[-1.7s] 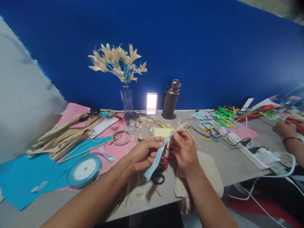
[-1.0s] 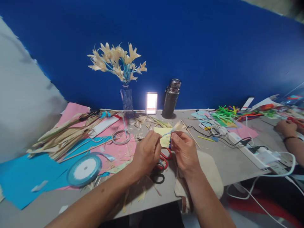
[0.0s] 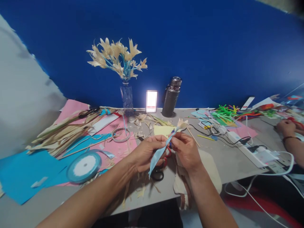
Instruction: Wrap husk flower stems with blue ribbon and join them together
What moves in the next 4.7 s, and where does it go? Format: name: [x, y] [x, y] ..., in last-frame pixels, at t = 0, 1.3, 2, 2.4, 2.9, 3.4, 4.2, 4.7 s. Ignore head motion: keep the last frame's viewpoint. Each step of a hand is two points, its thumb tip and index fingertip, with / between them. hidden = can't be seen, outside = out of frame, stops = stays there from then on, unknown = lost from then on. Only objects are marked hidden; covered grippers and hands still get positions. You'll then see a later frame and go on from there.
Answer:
husk flower on a thin stem: [175, 132] [178, 131] [181, 133] [179, 134] [183, 135] [182, 136] [182, 137] [182, 134]
light blue ribbon strip: [157, 157] [159, 152] [159, 153] [163, 155] [158, 149] [163, 157] [165, 152] [166, 151]
right hand: [172, 138]/[172, 136] [177, 136]/[177, 135] [180, 133]/[180, 137] [177, 137]/[176, 139] [181, 135]/[180, 136] [177, 136]/[175, 139] [178, 137]/[177, 139] [179, 138]/[177, 136]

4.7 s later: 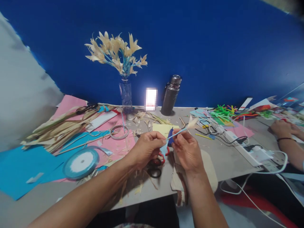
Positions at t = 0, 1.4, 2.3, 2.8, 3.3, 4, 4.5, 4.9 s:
husk flower on a thin stem: [181, 132] [156, 119] [162, 117] [161, 119] [140, 115] [141, 117] stops
light blue ribbon strip: [164, 148] [146, 132] [155, 129] [153, 129] [136, 128] [136, 130] stops
blue hot glue gun: [171, 137] [171, 137] [174, 139] [204, 128] [158, 124] [153, 127] stops
left hand: [169, 141]/[164, 143] [149, 130]/[144, 132] [156, 125]/[153, 124] [155, 127]/[152, 126] [137, 125]/[132, 129] [137, 127]/[133, 130] stops
right hand: [178, 136]/[176, 133] [169, 140]/[169, 143] [177, 145]/[177, 142] [201, 131]/[197, 130] [159, 130]/[156, 134] [156, 134]/[153, 138] [156, 136]/[155, 139] [156, 136]/[156, 140]

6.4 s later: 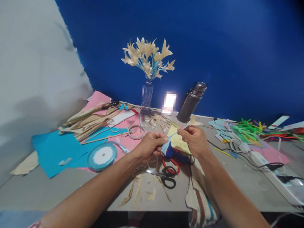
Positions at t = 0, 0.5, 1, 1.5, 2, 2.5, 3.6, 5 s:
light blue ribbon strip: [165, 147] [166, 146] [170, 148] [170, 147] [171, 148] [168, 145] [169, 145] [165, 139]
left hand: [172, 140]/[167, 142] [170, 139]/[164, 141] [173, 144]/[168, 143] [170, 141]/[165, 142] [171, 144]/[167, 143] [171, 145]/[169, 146] [170, 142]/[168, 143] [163, 138]/[163, 142]
right hand: [177, 130]/[178, 133] [177, 134]/[176, 132] [177, 132]/[177, 132] [178, 134]/[176, 132] [176, 134]/[175, 134] [178, 133]/[177, 134] [177, 135]/[176, 135] [167, 141]/[167, 146]

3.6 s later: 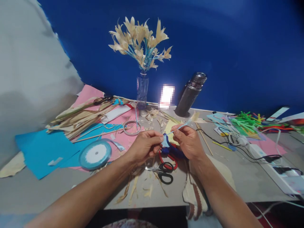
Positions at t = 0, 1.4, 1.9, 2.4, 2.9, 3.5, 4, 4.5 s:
husk flower on a thin stem: [182, 126] [176, 124] [177, 126] [178, 128] [155, 114] [153, 107] [156, 114] [161, 114]
light blue ribbon strip: [165, 142] [161, 136] [165, 137] [165, 143] [153, 127] stops
blue hot glue gun: [171, 149] [171, 149] [171, 149] [171, 149] [167, 145] [168, 144] [173, 136] [170, 139]
pale yellow paper sheet: [171, 132] [171, 132] [171, 132] [171, 132] [171, 132] [171, 132] [170, 142] [166, 143]
left hand: [166, 138]/[164, 140] [159, 135]/[159, 138] [160, 135]/[158, 139] [163, 141]/[161, 142] [151, 127]/[147, 129] [152, 127]/[147, 128] [153, 129]/[149, 132] [154, 130]/[151, 132]
right hand: [174, 131]/[173, 131] [162, 138]/[163, 143] [171, 130]/[170, 131] [173, 129]/[174, 135] [166, 145]/[168, 145] [174, 149]/[173, 145] [176, 146]/[171, 142] [174, 149]/[169, 144]

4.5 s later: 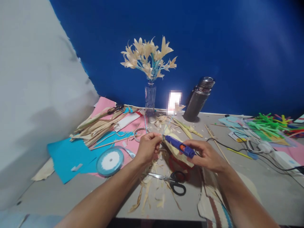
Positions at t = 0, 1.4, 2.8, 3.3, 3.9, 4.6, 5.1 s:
husk flower on a thin stem: [170, 121] [168, 121] [168, 122] [181, 123] [195, 132] [191, 132] [193, 134]
light blue ribbon strip: [163, 134] [165, 133] [165, 135] [171, 142] [178, 150] [174, 144] [176, 143]
left hand: [164, 137]/[161, 139] [163, 136]/[158, 139] [165, 137]/[160, 140] [171, 144]/[166, 145] [177, 148]/[172, 151] [171, 145]/[170, 147] [169, 146]/[173, 149]
right hand: [186, 156]/[179, 151] [187, 155]/[182, 149] [187, 155]/[185, 152] [182, 148]/[181, 147] [178, 151]/[172, 140] [175, 146]/[174, 147] [177, 144]/[175, 146]

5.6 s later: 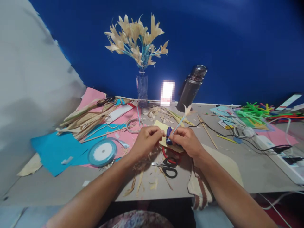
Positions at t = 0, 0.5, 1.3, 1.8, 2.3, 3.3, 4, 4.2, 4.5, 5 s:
husk flower on a thin stem: [181, 123] [165, 142] [161, 133] [158, 123] [154, 122] [155, 118] [155, 118] [155, 119] [153, 116] [150, 116]
light blue ribbon strip: [171, 134] [165, 142] [162, 144] [166, 141] [162, 141] [167, 135] [166, 135] [166, 136] [166, 135] [163, 134]
left hand: [165, 133]/[166, 139] [170, 136]/[165, 137] [163, 129]/[159, 131] [161, 128]/[157, 130] [159, 127]/[155, 128] [165, 129]/[161, 133] [163, 129]/[160, 134] [163, 130]/[161, 134] [162, 128]/[159, 134] [163, 127]/[156, 130]
right hand: [170, 137]/[172, 142] [165, 152]/[169, 154] [163, 144]/[166, 150] [163, 146]/[165, 145] [164, 142]/[165, 145] [165, 138]/[168, 140] [165, 137]/[169, 141] [166, 138]/[169, 141] [168, 135]/[169, 137] [171, 130]/[164, 138]

